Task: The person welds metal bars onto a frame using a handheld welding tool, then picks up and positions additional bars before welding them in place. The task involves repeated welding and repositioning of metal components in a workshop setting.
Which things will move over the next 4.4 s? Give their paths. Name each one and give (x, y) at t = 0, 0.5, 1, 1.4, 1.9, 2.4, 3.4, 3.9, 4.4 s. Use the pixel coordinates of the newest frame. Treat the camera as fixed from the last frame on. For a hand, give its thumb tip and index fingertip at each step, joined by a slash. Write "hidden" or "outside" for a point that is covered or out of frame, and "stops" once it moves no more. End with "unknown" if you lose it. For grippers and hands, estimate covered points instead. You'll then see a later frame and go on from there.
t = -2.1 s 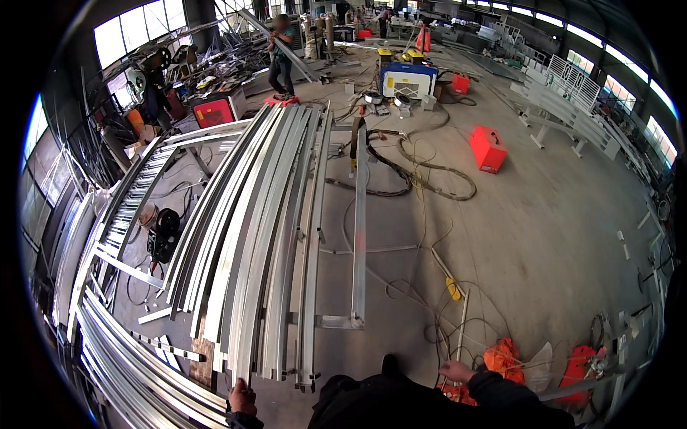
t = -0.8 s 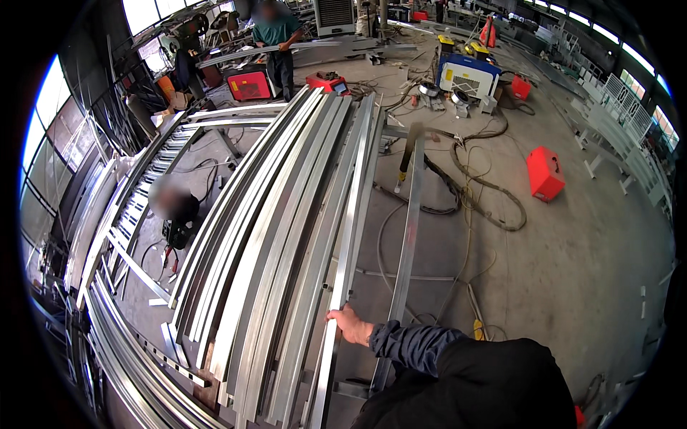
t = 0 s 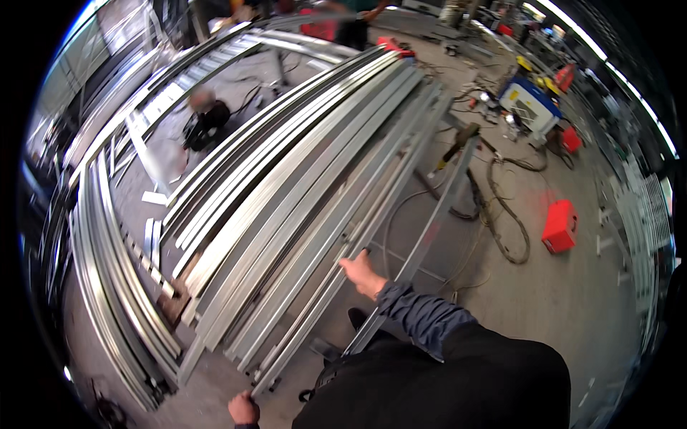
long galvanized steel tube: (367, 234) (337, 277) (342, 274) (346, 273) (350, 272) (351, 271) (333, 292) (378, 220) (378, 220)
long galvanized steel tube: (333, 227) (333, 227) (333, 227) (333, 227) (333, 227) (333, 227) (328, 256) (329, 261) (351, 210)
left hand: (253, 396)/(251, 395) (261, 389)/(260, 386) (266, 383)/(265, 380) (288, 374)/(274, 361) (296, 364)/(284, 351) (294, 356)/(289, 351) (295, 358)/(284, 353) (255, 358)/(247, 356) (243, 372)/(230, 362)
right hand: (344, 260)/(364, 249) (345, 289)/(333, 280) (350, 276)/(343, 270) (354, 272)/(347, 266) (356, 273)/(348, 269) (360, 278)/(346, 270) (308, 285)/(298, 282) (302, 282)/(298, 275) (338, 208)/(355, 208)

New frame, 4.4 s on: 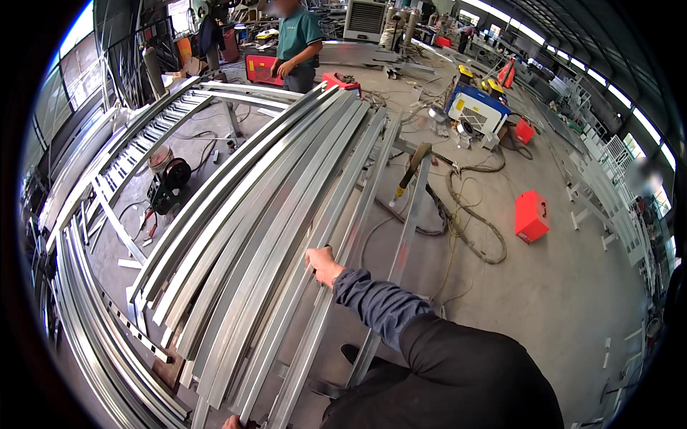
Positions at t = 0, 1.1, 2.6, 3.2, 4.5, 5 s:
long galvanized steel tube: (341, 263) (341, 263) (324, 327) (327, 323) (337, 324) (354, 235)
long galvanized steel tube: (320, 252) (338, 257) (322, 316) (322, 317) (322, 321) (333, 317)
long galvanized steel tube: hidden hidden (233, 249) (233, 249) (233, 249) (247, 242)
left hand: (253, 424)/(237, 416) (278, 425)/outside (317, 394)/(292, 388) (314, 392)/(297, 386) (305, 404)/(291, 396) (191, 347)/(181, 341)
right hand: (306, 253)/(323, 249) (327, 267)/(335, 261) (309, 332)/(298, 330) (309, 333)/(299, 332) (310, 341)/(300, 336) (299, 343)/(299, 336)

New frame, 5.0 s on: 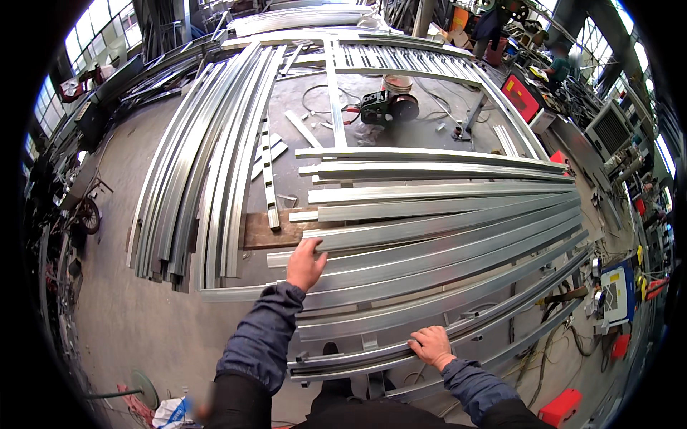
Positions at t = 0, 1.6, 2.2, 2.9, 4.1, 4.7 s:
long galvanized steel tube: (429, 340) (507, 298) (507, 298) (507, 298) hidden hidden
long galvanized steel tube: (440, 226) (480, 260) (488, 273) (498, 297) (461, 320) (414, 331)
left hand: (325, 255)/(321, 241) (378, 392)/(380, 373) (323, 417)/(315, 405) (307, 387)/(297, 373) (342, 377)/(332, 364) (336, 376)/(336, 362)
right hand: (409, 342)/(413, 336) (462, 310)/(442, 304) (448, 316)/(444, 316) (457, 325)/(457, 331) (461, 328)/(462, 329) (408, 363)/(405, 349)

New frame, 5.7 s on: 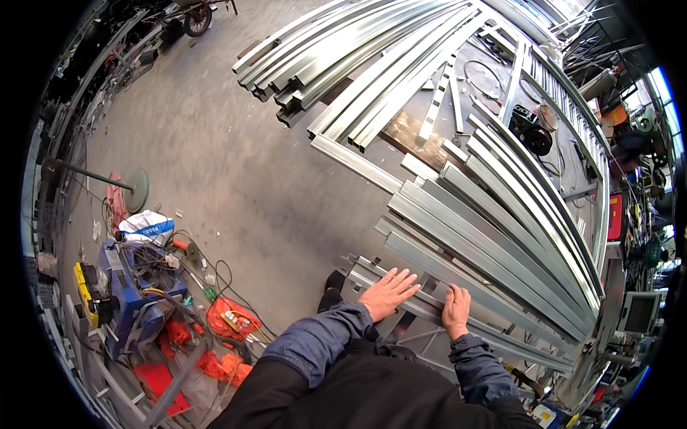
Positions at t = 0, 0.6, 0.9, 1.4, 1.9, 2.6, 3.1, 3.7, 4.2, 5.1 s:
long galvanized steel tube: (438, 304) (434, 308) (435, 311) (436, 308) (430, 313) (466, 320) (501, 315) (517, 322) (528, 339) (538, 336)
left hand: (396, 308)/(419, 284) (398, 303)/(414, 296) (396, 305)/(413, 297) (394, 292)/(398, 279) (395, 296)/(400, 283) (381, 282)/(388, 270) (381, 262)/(384, 250) (399, 302)/(417, 268) (495, 330)/(490, 322) (548, 355)/(545, 344)
right hand: (449, 290)/(452, 285) (431, 311)/(440, 302) (428, 311)/(438, 302) (427, 309)/(436, 300) (427, 312)/(437, 302) (419, 304)/(433, 294) (401, 394)/(404, 387) outside/(402, 428) outside (522, 424)/(519, 422)

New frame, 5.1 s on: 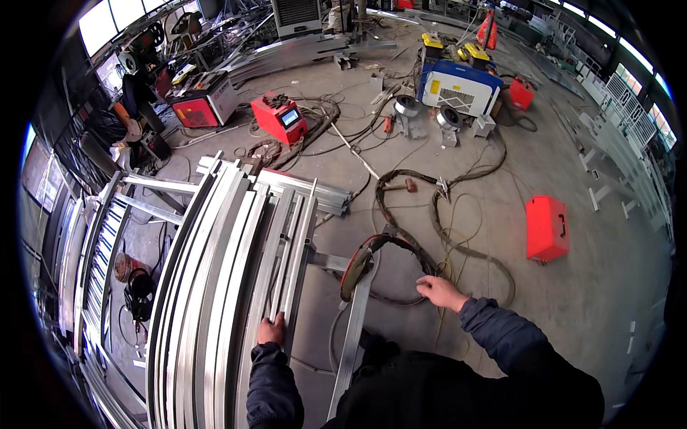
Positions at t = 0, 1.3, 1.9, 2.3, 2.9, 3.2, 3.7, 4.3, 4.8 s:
long galvanized steel tube: (274, 316) (282, 332) (285, 329) (283, 327) (284, 326) (286, 325) (282, 322) (277, 317) (280, 225)
metal try square: hidden hidden hidden hidden (269, 198) (274, 208) (308, 206) (368, 182) (302, 227)
left hand: (282, 314)/(271, 322) (286, 332)/(279, 336) (285, 335)/(280, 335) (285, 329)/(278, 332) (286, 332)/(276, 332) (289, 334)/(280, 332) (286, 329)/(278, 328) (283, 327)/(271, 324) (310, 235)/(307, 235)
right hand: (419, 289)/(419, 285) (313, 176)/(315, 183) (310, 175)/(308, 178) (310, 178)/(311, 181) (274, 197)/(270, 199) (276, 205)/(276, 208) (311, 199)/(309, 203) (364, 181)/(375, 179) (297, 219)/(308, 220)

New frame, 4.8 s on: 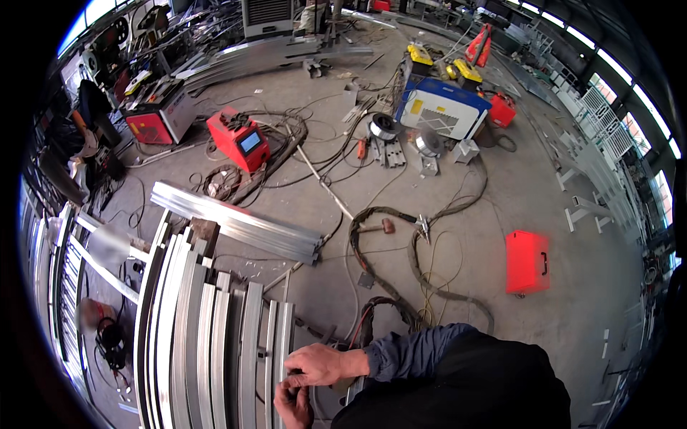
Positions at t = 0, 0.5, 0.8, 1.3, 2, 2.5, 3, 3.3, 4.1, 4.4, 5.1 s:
long galvanized steel tube: (268, 386) (270, 382) (269, 417) stops
metal try square: (293, 378) (298, 295) (293, 283) (288, 284) (286, 279) (294, 287) (287, 277) (279, 285) (328, 272) (324, 283) (281, 299)
left hand: (303, 381)/(298, 379) (295, 399)/(276, 387) (294, 405)/(278, 389) (294, 405)/(278, 390) (294, 405)/(277, 390) (288, 403)/(278, 390) stops
right hand: (289, 382)/(298, 370) (314, 311)/(309, 298) (314, 296)/(303, 281) (306, 291)/(294, 279) (305, 290)/(295, 278) (314, 293)/(303, 281) (307, 287)/(298, 277) (299, 289)/(288, 279) (319, 273)/(320, 277) (320, 283)/(316, 280) (275, 296)/(268, 294)

